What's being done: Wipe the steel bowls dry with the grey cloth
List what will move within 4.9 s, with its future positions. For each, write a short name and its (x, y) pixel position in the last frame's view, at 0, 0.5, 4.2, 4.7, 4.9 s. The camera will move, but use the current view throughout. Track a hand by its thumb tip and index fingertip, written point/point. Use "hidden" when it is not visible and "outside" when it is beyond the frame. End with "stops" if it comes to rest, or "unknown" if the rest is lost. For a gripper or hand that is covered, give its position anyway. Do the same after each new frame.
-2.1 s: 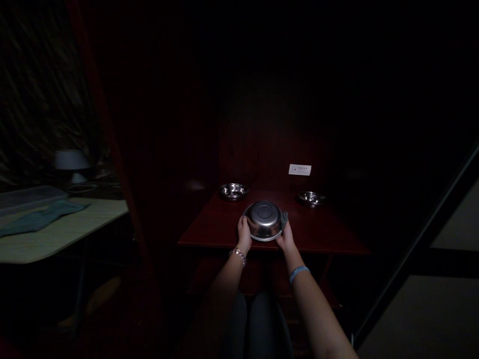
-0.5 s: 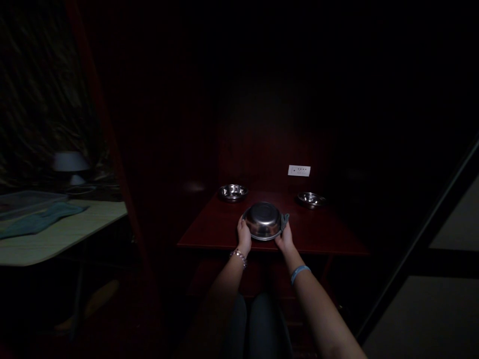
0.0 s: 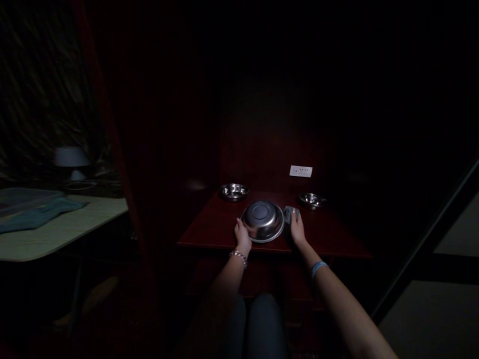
plain steel bowl: (263, 221) (262, 220) hidden (291, 212) (291, 213)
small steel bowl: (312, 200) (312, 200) hidden (292, 206) (293, 207)

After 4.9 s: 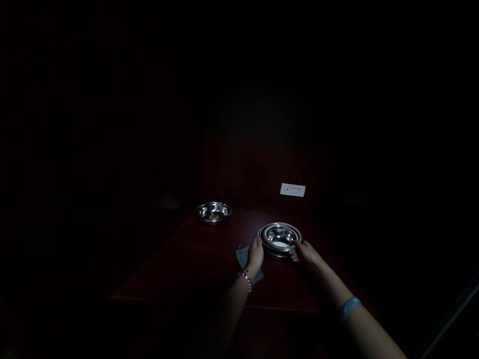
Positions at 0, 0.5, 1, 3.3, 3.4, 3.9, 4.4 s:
plain steel bowl: (279, 246) (279, 247) (279, 248) (304, 229) stops
small steel bowl: (281, 237) (280, 239) (280, 241) (305, 225) stops
left hand: (260, 237)/(265, 236) (261, 239)/(266, 237) (263, 239)/(268, 238) (264, 238)/(266, 237) (264, 236)/(267, 234) (226, 220)/(230, 216) (220, 221)/(219, 223)
right hand: (291, 240)/(291, 245) (292, 245)/(293, 250) (292, 245)/(287, 257) unknown

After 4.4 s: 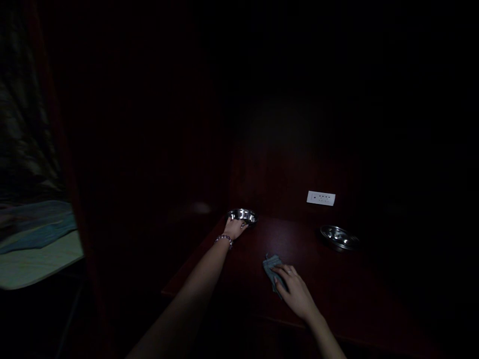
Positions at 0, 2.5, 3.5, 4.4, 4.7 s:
steel bowl with sticker: (242, 216) (265, 241) (267, 238) (268, 241) (270, 242)
grey cloth: (274, 270) (314, 255) (308, 241) (305, 242) (294, 245)
left hand: (248, 227)/(246, 228) (249, 242)/(249, 234) (254, 233)/(254, 226) (253, 236)/(254, 232) unknown
right hand: (277, 281)/(270, 271) (312, 258)/(311, 248) (320, 246)/(317, 240) (317, 245)/(314, 239) (298, 245)/(293, 237)

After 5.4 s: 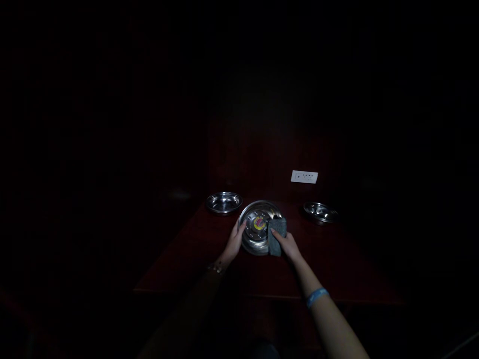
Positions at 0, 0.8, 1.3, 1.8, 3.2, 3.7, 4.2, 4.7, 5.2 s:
steel bowl with sticker: (260, 227) (283, 214) (265, 221) (263, 221) (260, 224) (267, 220) stops
left hand: (245, 221)/(247, 214) (264, 241)/(260, 222) unknown

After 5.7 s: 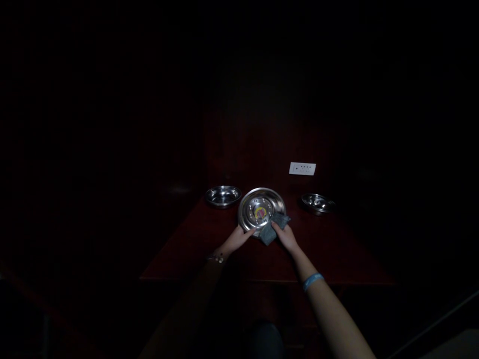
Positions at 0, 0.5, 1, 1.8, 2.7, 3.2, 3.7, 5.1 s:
left hand: (257, 229)/(255, 213) (249, 223)/(248, 212) (258, 231)/(247, 208) (251, 223)/(252, 215) (253, 227)/(254, 217) unknown

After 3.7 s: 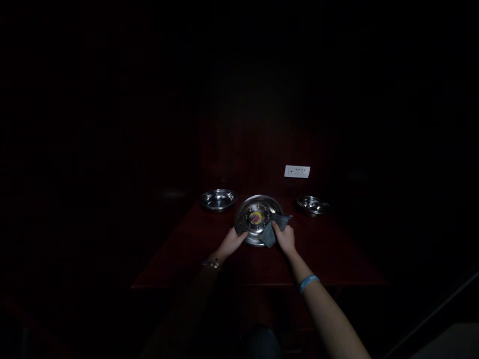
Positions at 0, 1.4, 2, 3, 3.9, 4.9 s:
steel bowl with sticker: (259, 219) (259, 215) (258, 219) (260, 213) (263, 213) (275, 207)
grey cloth: (273, 229) (269, 231) (271, 231) (265, 236) (272, 228) (279, 226)
right hand: (274, 223)/(272, 228) (270, 225)/(268, 224) (271, 225)/(269, 224) (265, 229)/(264, 223) (272, 222)/(271, 218) (282, 219)/(283, 216)

